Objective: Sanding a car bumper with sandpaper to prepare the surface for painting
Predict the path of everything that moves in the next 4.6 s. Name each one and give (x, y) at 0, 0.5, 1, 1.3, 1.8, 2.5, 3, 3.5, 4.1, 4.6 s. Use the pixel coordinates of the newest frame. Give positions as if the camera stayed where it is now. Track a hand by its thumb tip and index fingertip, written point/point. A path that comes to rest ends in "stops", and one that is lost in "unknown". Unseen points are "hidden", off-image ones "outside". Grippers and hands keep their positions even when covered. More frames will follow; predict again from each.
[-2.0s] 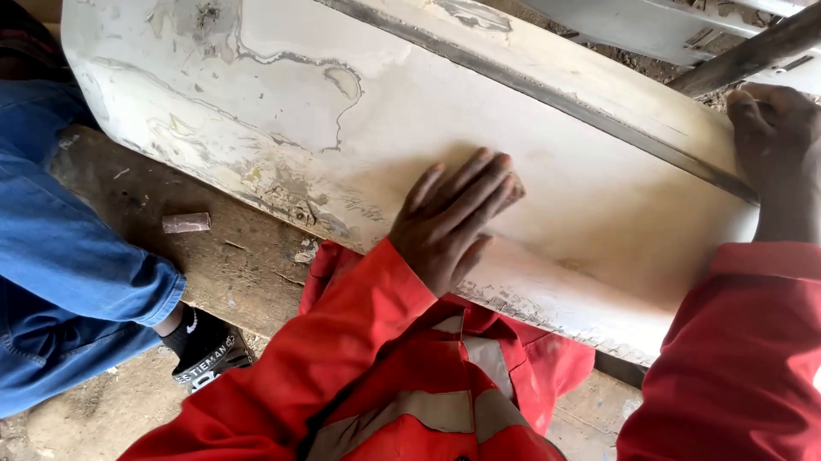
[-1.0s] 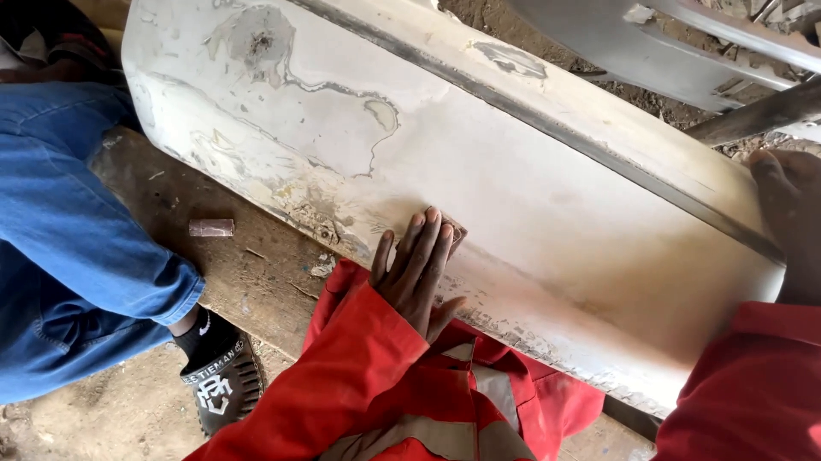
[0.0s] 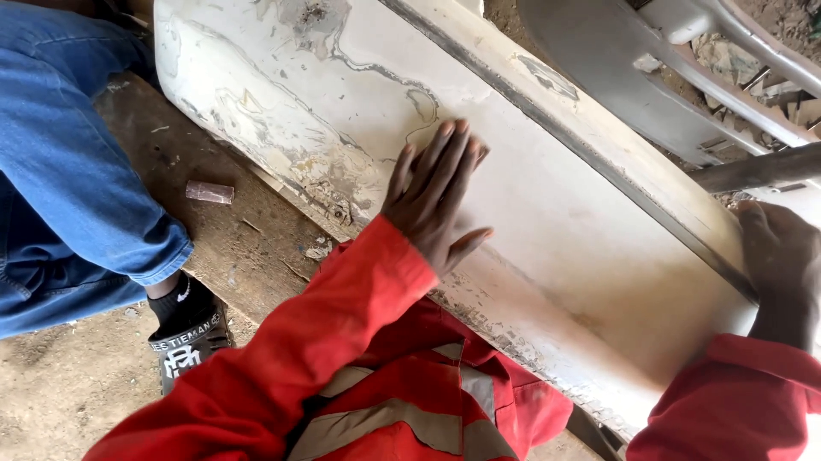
folded brown sandpaper: (464, 154) (437, 197) (482, 113) (441, 62) (478, 104) (494, 119) (492, 96) (466, 75) (495, 150) (457, 197)
left hand: (497, 228)/(472, 144) (463, 263)/(443, 186) (508, 193)/(494, 104) (475, 142)/(454, 60) (493, 180)/(495, 112) (496, 175)/(500, 109) (506, 166)/(504, 94) (489, 142)/(499, 85) (503, 215)/(503, 137) (474, 268)/(461, 195)

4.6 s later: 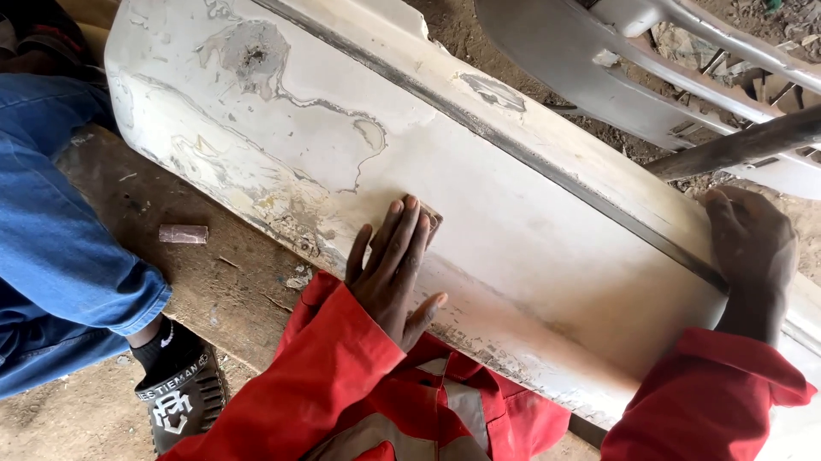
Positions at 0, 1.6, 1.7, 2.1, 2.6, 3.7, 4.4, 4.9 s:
folded brown sandpaper: (419, 222) (416, 162) (424, 144) (484, 205) (488, 253) (474, 214) (446, 239) (439, 219)
left hand: (444, 289)/(424, 218) (454, 233)/(423, 156) (459, 230)/(430, 148) (516, 289)/(488, 207) (516, 335)/(495, 255) (500, 284)/(481, 211) (466, 304)/(454, 237) (460, 281)/(447, 209)

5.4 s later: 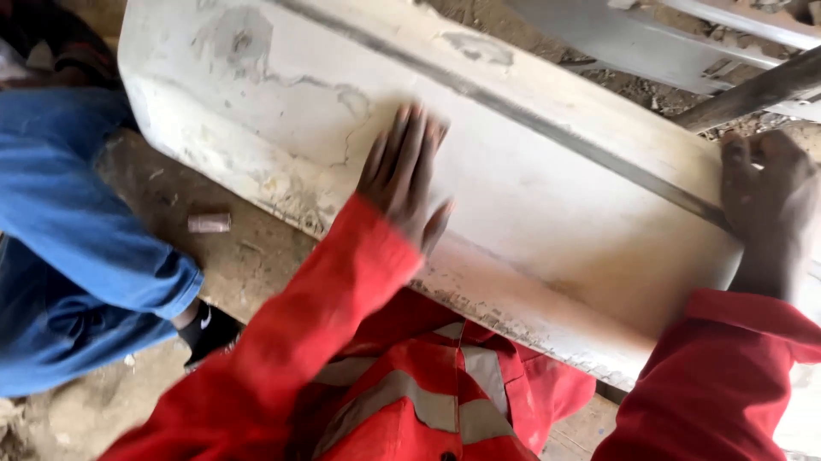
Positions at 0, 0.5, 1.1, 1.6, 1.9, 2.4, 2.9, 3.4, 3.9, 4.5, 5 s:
folded brown sandpaper: (425, 131) (465, 122) (489, 105) (488, 127) (480, 171) (516, 116) (502, 158) (465, 208) (478, 168) (475, 113) (440, 135)
left hand: (456, 202)/(435, 126) (496, 202)/(471, 125) (519, 180)/(492, 103) (516, 201)/(493, 123) (501, 247)/(487, 170) (535, 199)/(519, 119) (518, 231)/(508, 155) (489, 287)/(473, 214) (498, 239)/(487, 165) (497, 193)/(478, 117) (474, 203)/(446, 130)

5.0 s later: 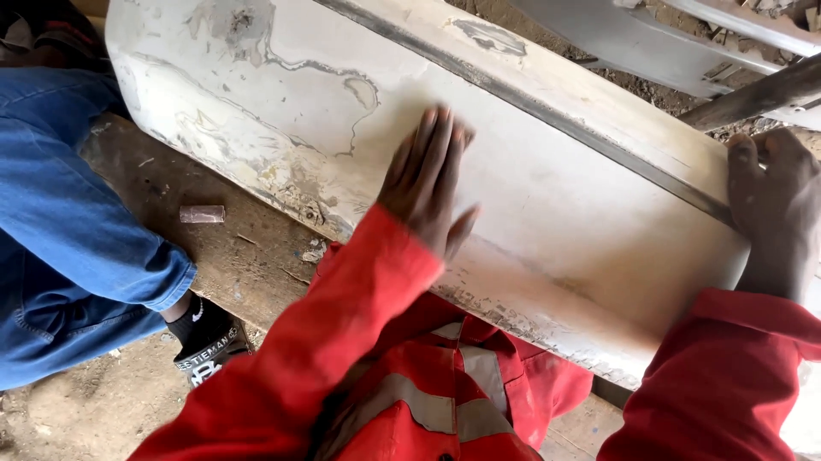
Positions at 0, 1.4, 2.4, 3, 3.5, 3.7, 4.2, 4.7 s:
folded brown sandpaper: (450, 134) (430, 93) (406, 97) (369, 30) (355, 90) (341, 65) (415, 140) (439, 205)
left hand: (483, 204)/(457, 129) (463, 162)/(435, 88) (433, 162)/(413, 92) (423, 95)/(377, 24) (414, 151)/(364, 89) (419, 106)/(358, 50) (471, 219)/(433, 142) (482, 281)/(459, 207)

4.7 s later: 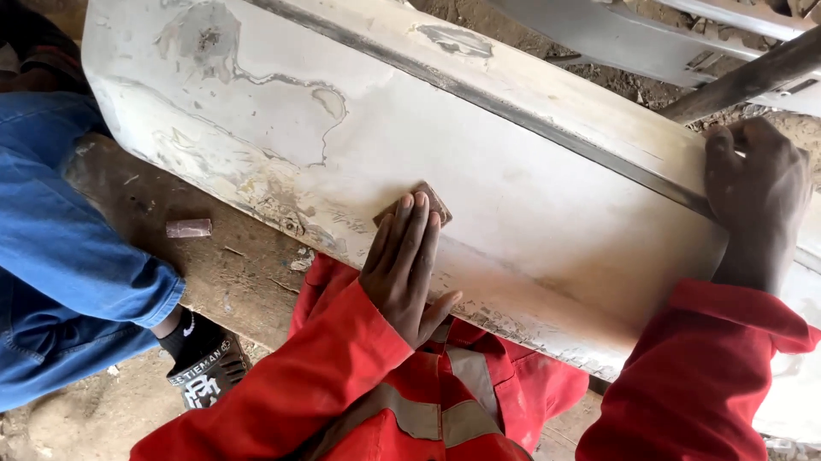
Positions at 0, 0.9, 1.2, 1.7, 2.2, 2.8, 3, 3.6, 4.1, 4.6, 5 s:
folded brown sandpaper: (416, 210) (431, 207) (468, 106) (454, 161) (434, 231) (459, 209) (438, 242) (423, 206) (461, 115) (448, 154) (433, 220)
left hand: (462, 285)/(435, 211) (468, 280)/(455, 206) (517, 191)/(493, 111) (488, 235)/(478, 168) (452, 296)/(456, 239) (484, 286)/(483, 217) (472, 317)/(464, 248) (455, 276)/(447, 211) (502, 199)/(485, 124) (493, 231)/(476, 158) (467, 295)/(460, 224)

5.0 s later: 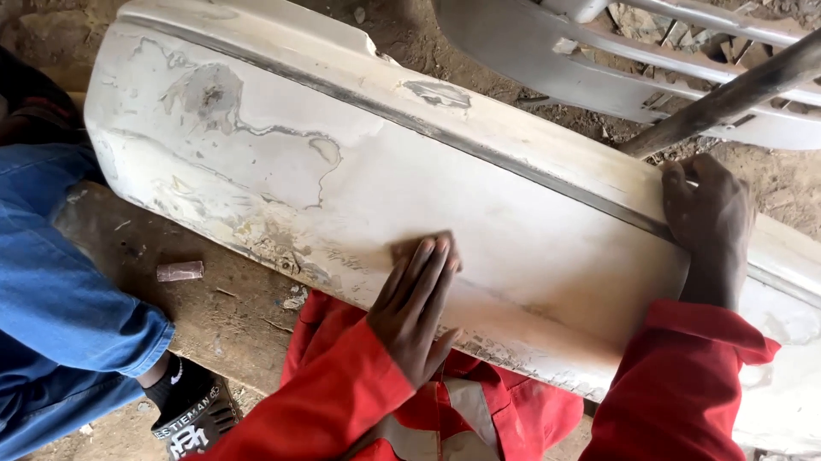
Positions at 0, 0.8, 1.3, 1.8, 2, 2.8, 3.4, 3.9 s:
folded brown sandpaper: (427, 255) (403, 253) (413, 141) (384, 135) (384, 119) (380, 115) (355, 88) (422, 174)
left hand: (464, 324)/(453, 257) (443, 318)/(428, 257) (460, 212)/(440, 142) (433, 196)/(409, 133) (431, 187)/(410, 121) (429, 174)/(406, 113) (401, 138)/(377, 84) (455, 234)/(438, 170)

